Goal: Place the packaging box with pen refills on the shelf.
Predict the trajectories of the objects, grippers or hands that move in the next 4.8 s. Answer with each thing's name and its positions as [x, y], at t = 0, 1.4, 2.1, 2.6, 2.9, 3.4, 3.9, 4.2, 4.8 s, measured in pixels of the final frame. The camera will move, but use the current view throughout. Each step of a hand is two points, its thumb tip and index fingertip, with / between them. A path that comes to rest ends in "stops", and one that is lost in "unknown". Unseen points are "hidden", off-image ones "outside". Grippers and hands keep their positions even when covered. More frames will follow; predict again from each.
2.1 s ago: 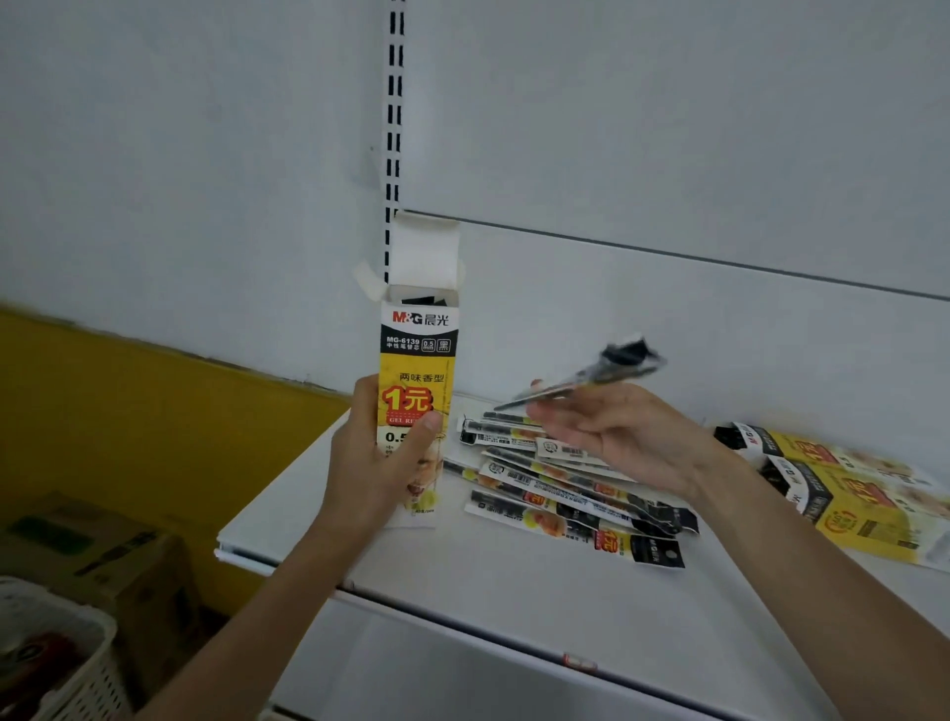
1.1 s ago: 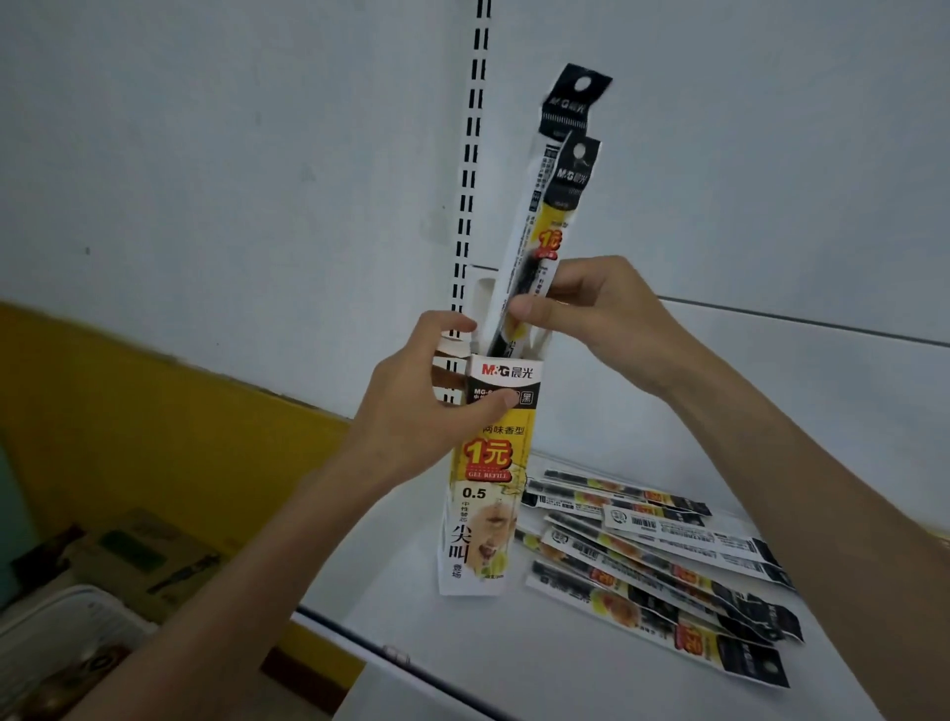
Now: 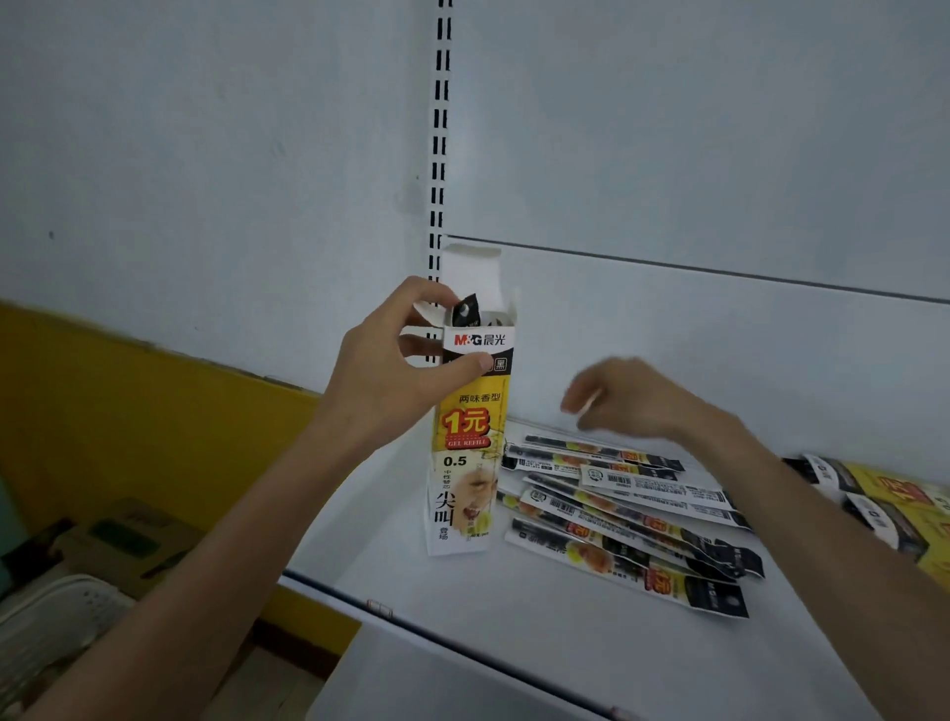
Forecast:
bunch of packaged pen refills: [601, 452] [590, 440] [618, 384] [624, 113] [509, 259] [470, 292] hidden hidden hidden
left hand: [493, 351]/[462, 305] [493, 342]/[511, 274] [484, 348]/[493, 335] [477, 346]/[510, 312] [493, 344]/[523, 313] [477, 341]/[504, 311] [491, 347]/[486, 301] [480, 345]/[493, 295] [484, 345]/[491, 330]
right hand: [578, 420]/[560, 411] [593, 424]/[560, 434] [587, 387]/[582, 406] [564, 159]/[574, 154] [489, 293]/[478, 281] [566, 398]/[554, 384] [589, 453]/[579, 448] [591, 452]/[583, 426] [597, 467]/[584, 433]

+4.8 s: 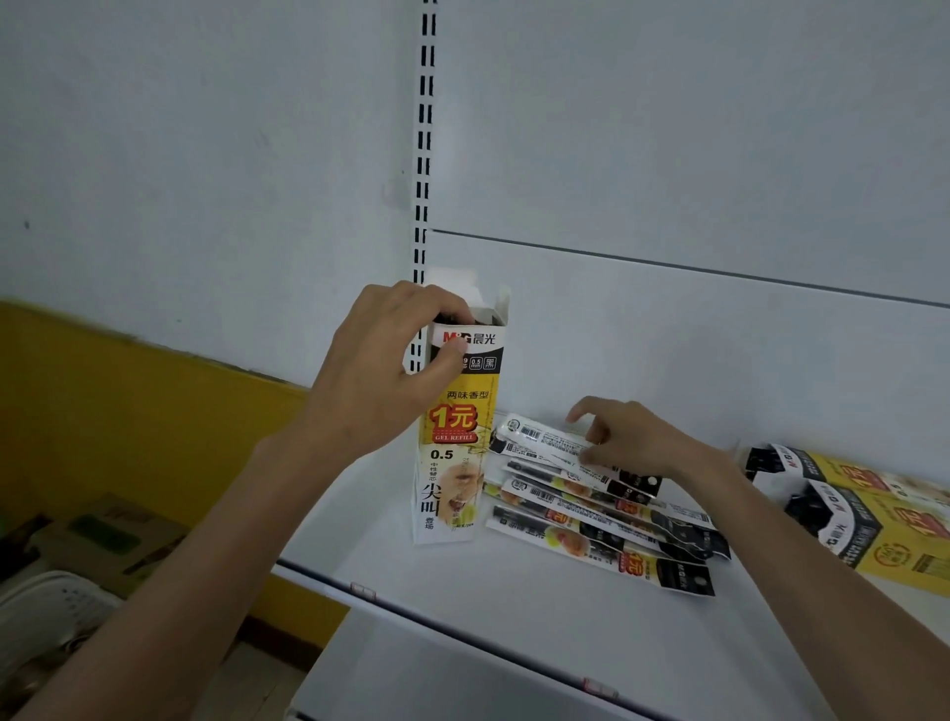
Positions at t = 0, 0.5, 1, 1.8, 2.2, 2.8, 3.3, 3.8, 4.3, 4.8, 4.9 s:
packaged pen refill: [576, 452] [594, 467] [590, 294] [487, 271] [449, 295] hidden hidden hidden hidden hidden hidden
bunch of packaged pen refills: hidden hidden [549, 455] [549, 455] [549, 455] [588, 428] [603, 454] [663, 261] [560, 174] [478, 257] [463, 283]
left hand: [462, 333]/[470, 320] [470, 337]/[469, 303] [482, 329]/[483, 293] [466, 333]/[499, 311] [461, 338]/[491, 319] [471, 337]/[475, 301] [470, 337]/[470, 310] [468, 341]/[466, 327] [471, 335]/[496, 313] [467, 337]/[486, 312] [470, 335]/[488, 314]
right hand: [575, 455]/[563, 423] [562, 463]/[550, 467] [554, 320]/[543, 310] [482, 274]/[476, 270] [529, 275]/[511, 292] [587, 423]/[590, 428] [571, 433]/[545, 426] [612, 246]/[596, 276] [525, 214]/[530, 189] [469, 249]/[457, 236] [460, 302]/[450, 309]

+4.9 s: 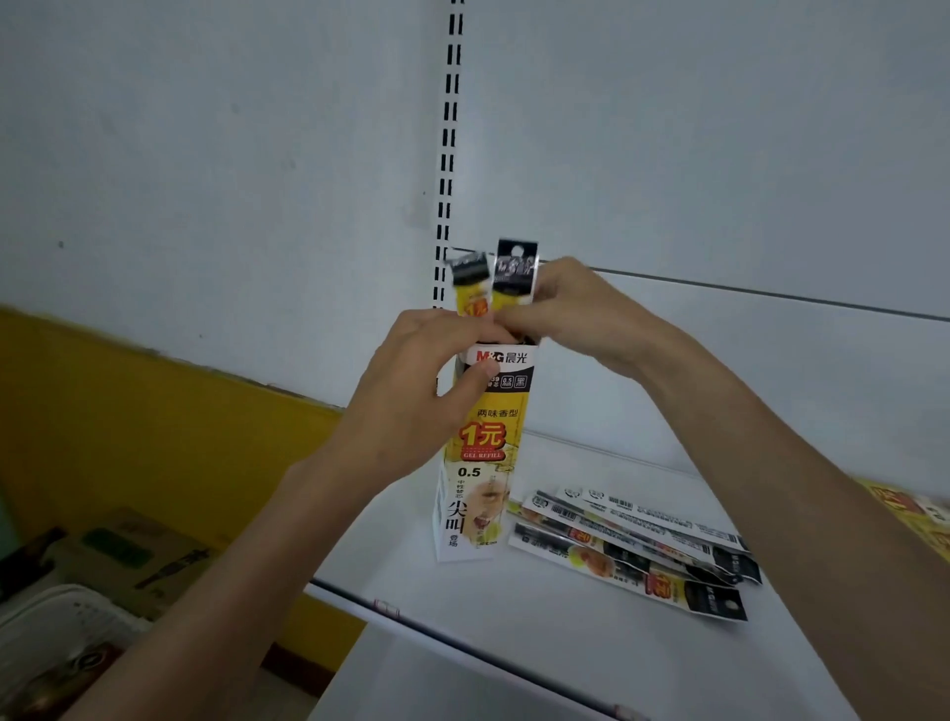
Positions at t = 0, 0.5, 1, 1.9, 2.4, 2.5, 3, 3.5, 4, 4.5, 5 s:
bunch of packaged pen refills: [496, 300] [503, 326] hidden hidden hidden hidden hidden hidden hidden hidden hidden
bunch of packaged pen refills: [628, 535] [628, 535] [640, 540] [651, 539] [641, 527] [639, 524] [651, 519] [596, 468] [652, 137] [484, 272] [491, 315]
left hand: [499, 351]/[517, 330] [500, 358]/[511, 295] [500, 351]/[508, 293] [494, 354]/[500, 336] [492, 354]/[498, 334] [490, 355]/[497, 332] [486, 355]/[496, 333] [491, 353]/[503, 332] [497, 351]/[515, 339] [491, 352]/[512, 337] [489, 353]/[502, 326]
right hand: [487, 319]/[477, 326] [499, 331]/[499, 351] [575, 515]/[585, 495] [604, 508]/[596, 503] [620, 505]/[580, 467] [620, 505]/[581, 468] [624, 483]/[584, 455] [605, 451]/[581, 430] [572, 198]/[573, 226] [495, 278]/[490, 277] [488, 320]/[482, 334]

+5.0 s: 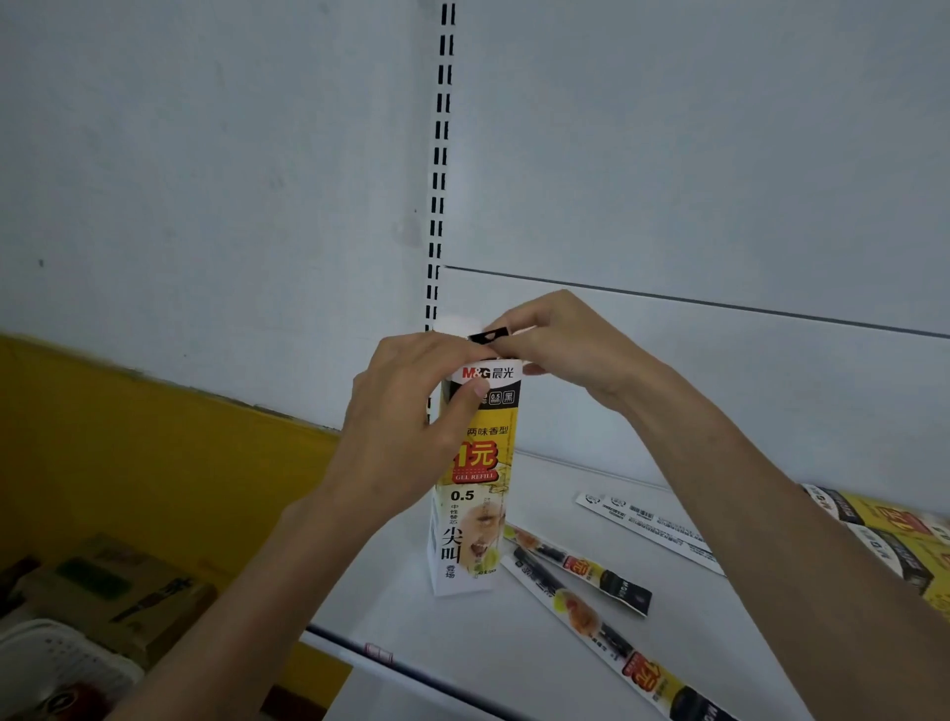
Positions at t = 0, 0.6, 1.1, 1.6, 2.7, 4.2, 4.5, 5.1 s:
yellow and white pen refill box: [475, 471] [474, 463] [478, 465] [483, 475] [478, 475] [485, 469] [483, 471] [495, 471]
bunch of packaged pen refills: [613, 644] [613, 644] [613, 644] [613, 644] [605, 528] [490, 313] [490, 338] hidden
bunch of packaged pen refills: [659, 531] [659, 531] [659, 531] [659, 531] [659, 531] [659, 531] [659, 531] [688, 536]
left hand: [485, 377]/[497, 348] [477, 369]/[487, 339] [484, 368]/[491, 343] [486, 383]/[493, 349] [488, 368]/[499, 343] [498, 377]/[515, 346] [494, 381]/[515, 350] [514, 375]/[519, 340]
right hand: [482, 341]/[476, 355] [482, 318]/[476, 356] [518, 320]/[518, 308] [582, 552]/[545, 506] [620, 537]/[549, 503] [481, 332]/[495, 357] [493, 345]/[480, 360] [645, 503]/[614, 479]

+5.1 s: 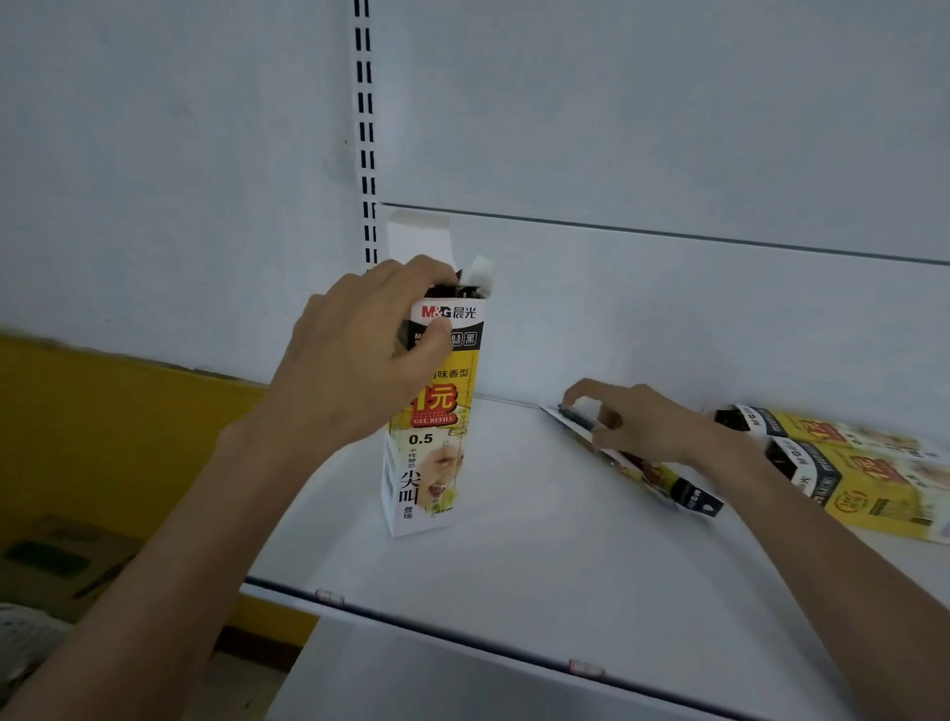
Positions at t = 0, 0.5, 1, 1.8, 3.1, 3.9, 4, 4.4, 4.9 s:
yellow and white pen refill box: [435, 412] [425, 412] [434, 412] [435, 415] [719, 468] outside [941, 514] outside [943, 508]
bunch of packaged pen refills: [631, 461] [600, 288] [511, 79] [429, 223] hidden hidden hidden hidden hidden
left hand: [448, 311]/[454, 275] [436, 310]/[459, 275] [454, 309]/[478, 289] [451, 349]/[438, 329] [772, 406]/[723, 366] outside/[928, 397] outside/[908, 371] outside outside/[885, 382]
right hand: [594, 435]/[564, 414] [556, 325]/[535, 317] [487, 125]/[483, 133] [449, 244]/[449, 246] [751, 360]/[727, 386] outside/[920, 398] [947, 408]/[939, 320] outside outside

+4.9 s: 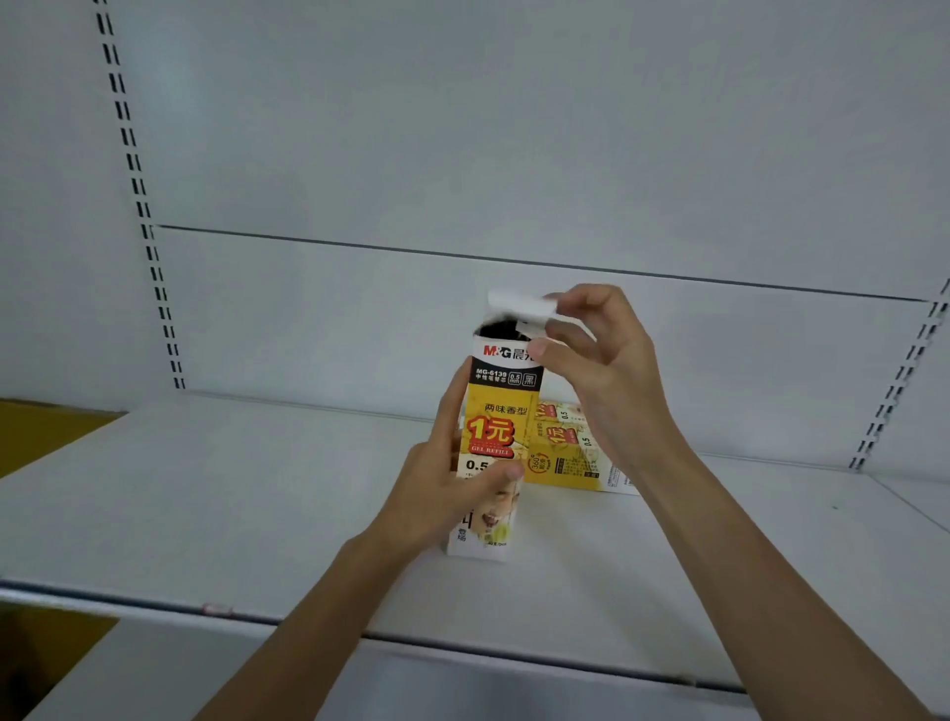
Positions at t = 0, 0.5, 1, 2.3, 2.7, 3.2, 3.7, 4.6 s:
yellow and white pen refill box: [494, 443] [489, 442] [493, 442] [537, 489] [537, 489] [532, 490] [537, 493] [551, 502]
yellow and white pen refill box: [552, 456] [552, 456] [552, 456] [552, 456] [555, 442] [613, 430] [522, 409] [484, 478]
left hand: [528, 457]/[482, 353] [522, 462]/[470, 363] [532, 463]/[464, 344] [491, 499]/[448, 442] [535, 546]/[540, 488] [533, 545]/[531, 494] [570, 429]/[466, 326] [527, 447]/[472, 328]
right hand: [527, 342]/[549, 299] [510, 322]/[491, 320] [512, 322]/[490, 320] [625, 517]/[609, 471] [618, 477]/[614, 419] [663, 460]/[674, 403] [515, 527]/[568, 460] [525, 348]/[530, 301]

